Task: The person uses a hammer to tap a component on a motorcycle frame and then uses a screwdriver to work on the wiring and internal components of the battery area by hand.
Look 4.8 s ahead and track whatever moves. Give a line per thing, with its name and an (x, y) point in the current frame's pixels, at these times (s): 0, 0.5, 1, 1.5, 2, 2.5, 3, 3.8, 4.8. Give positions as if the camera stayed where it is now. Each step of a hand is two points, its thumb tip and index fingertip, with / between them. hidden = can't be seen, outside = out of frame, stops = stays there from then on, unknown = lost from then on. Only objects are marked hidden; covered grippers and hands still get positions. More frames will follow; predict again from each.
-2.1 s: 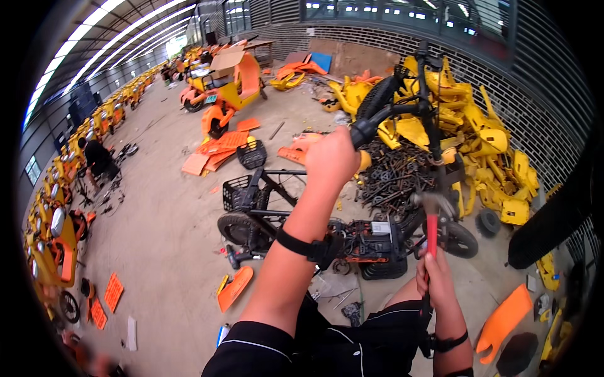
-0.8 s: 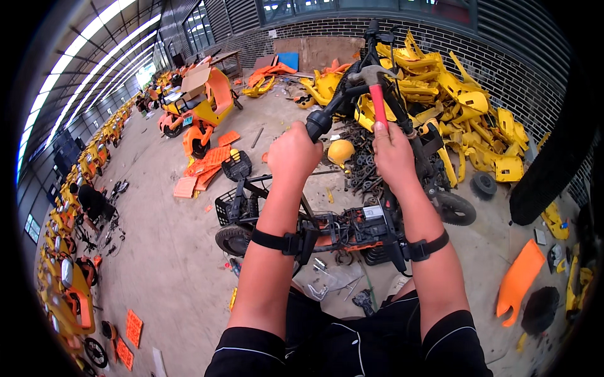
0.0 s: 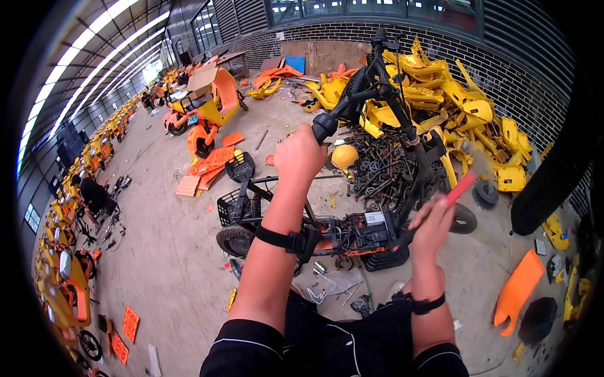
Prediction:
claw hammer with red and black handle: (447, 201) (359, 288) (360, 304) stops
right hand: (442, 200)/(434, 196) (357, 289)/(357, 292) (362, 313)/(364, 312) (361, 312)/(361, 309) (363, 310)/(364, 307) (363, 312)/(366, 309) (363, 312)/(362, 310) (357, 311)/(364, 309) (358, 310)/(365, 307)

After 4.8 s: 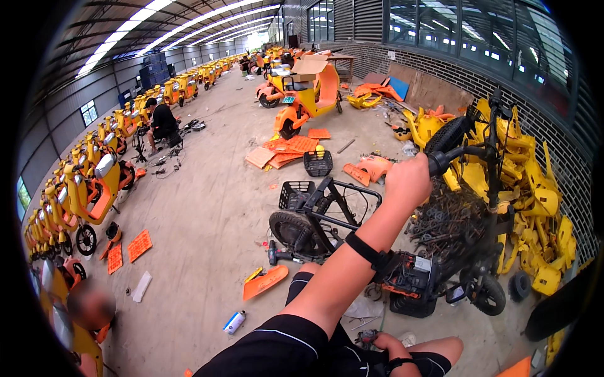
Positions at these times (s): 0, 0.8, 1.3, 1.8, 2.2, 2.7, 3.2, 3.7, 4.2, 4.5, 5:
claw hammer with red and black handle: (368, 336) (329, 228) (275, 208) (380, 295) (380, 302) (393, 306) (392, 301) (395, 306) (394, 301) (395, 301) (406, 299)
right hand: (365, 341)/(372, 341) (325, 277)/(324, 262) (287, 249)/(293, 237) (379, 313)/(384, 306) (379, 319)/(380, 319) (385, 313)/(384, 315) (384, 310)/(383, 311) (387, 314)/(386, 316) (387, 311)/(386, 314) (389, 313)/(388, 314) (398, 310)/(397, 310)

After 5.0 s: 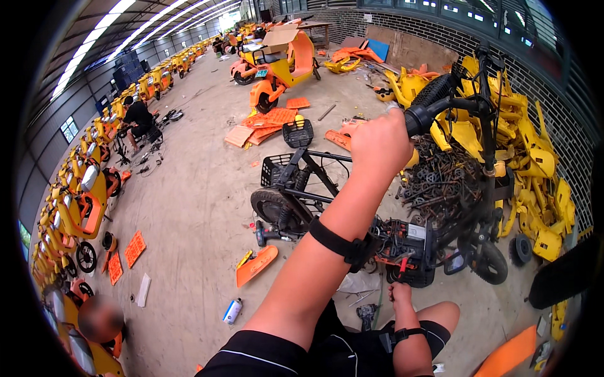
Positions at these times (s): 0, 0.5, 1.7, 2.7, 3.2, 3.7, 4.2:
claw hammer with red and black handle: (401, 272) (403, 271) (427, 259) (481, 266) (475, 267) (432, 279) (415, 266)
right hand: (393, 284)/(392, 285) (395, 284)/(393, 286) (413, 263)/(410, 270) (463, 269)/(464, 270) (465, 267)/(462, 264) (424, 278)/(423, 281) (408, 268)/(408, 269)

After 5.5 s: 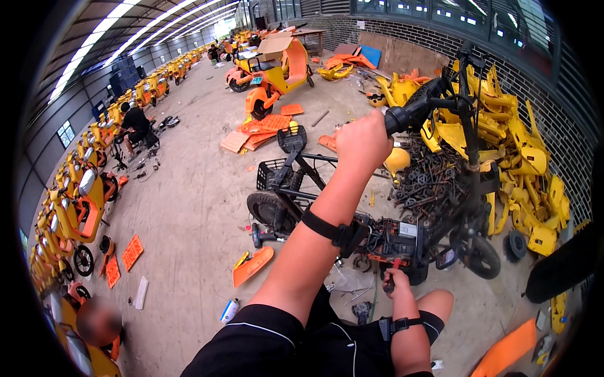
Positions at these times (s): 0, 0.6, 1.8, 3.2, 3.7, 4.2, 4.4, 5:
claw hammer with red and black handle: (394, 270) (395, 256) (394, 274) (378, 274) (380, 274) (408, 251) (410, 263) (383, 276)
right hand: (388, 269)/(389, 272) (388, 257)/(388, 260) (391, 270)/(391, 272) (372, 272)/(372, 274) (375, 273)/(375, 275) (393, 257)/(397, 254) (394, 258)/(396, 257) (382, 268)/(377, 271)

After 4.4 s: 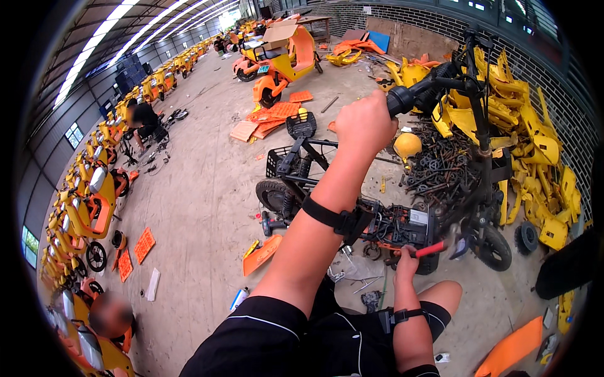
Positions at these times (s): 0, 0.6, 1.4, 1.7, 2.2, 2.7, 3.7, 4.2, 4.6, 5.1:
claw hammer with red and black handle: (419, 253) (392, 265) (399, 253) (379, 271) (384, 287) (432, 205) (420, 216) (415, 201) stops
left hand: (390, 120)/(376, 109) (387, 120)/(373, 109) (376, 118)/(360, 109) (382, 119)/(367, 108) (391, 119)/(379, 109) (396, 119)/(380, 108) (383, 118)/(368, 108) (389, 116)/(374, 107) (386, 116)/(370, 105) (336, 123)/(334, 109)
right hand: (403, 248)/(405, 246) (391, 257)/(386, 260) (431, 259)/(394, 259) (373, 263)/(375, 270) (381, 278)/(381, 280) (412, 246)/(421, 243) (419, 220)/(413, 223) (422, 226)/(414, 225) (400, 275)/(398, 276) (417, 246)/(419, 246)

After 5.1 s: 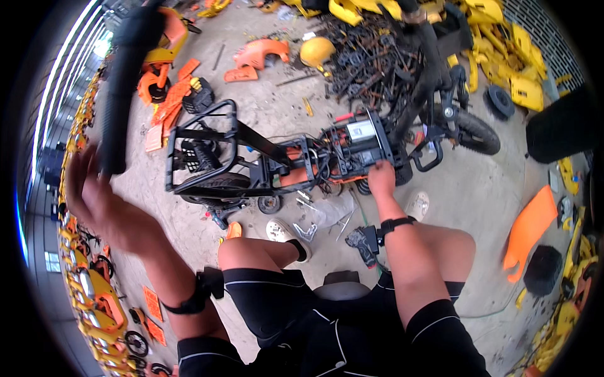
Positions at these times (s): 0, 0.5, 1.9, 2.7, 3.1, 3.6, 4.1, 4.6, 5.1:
claw hammer with red and black handle: (345, 117) (345, 117) (330, 109) (357, 143) (359, 151) (380, 153) (400, 166) (394, 164) (392, 155)
left hand: (106, 171)/(103, 145) (209, 146)/(212, 152) (213, 156)/(213, 162) (214, 149)/(214, 151) (220, 142)/(220, 149) (227, 139)/(216, 142) (343, 154)/(337, 144) (335, 150)/(332, 147) (337, 151)/(337, 145)
right hand: (373, 167)/(376, 165) (343, 81)/(344, 86) (344, 113)/(343, 109) (351, 151)/(361, 164) (356, 157)/(365, 167) (368, 155)/(370, 169) (392, 172)/(394, 182) (395, 175)/(398, 184) (389, 167)/(392, 177)

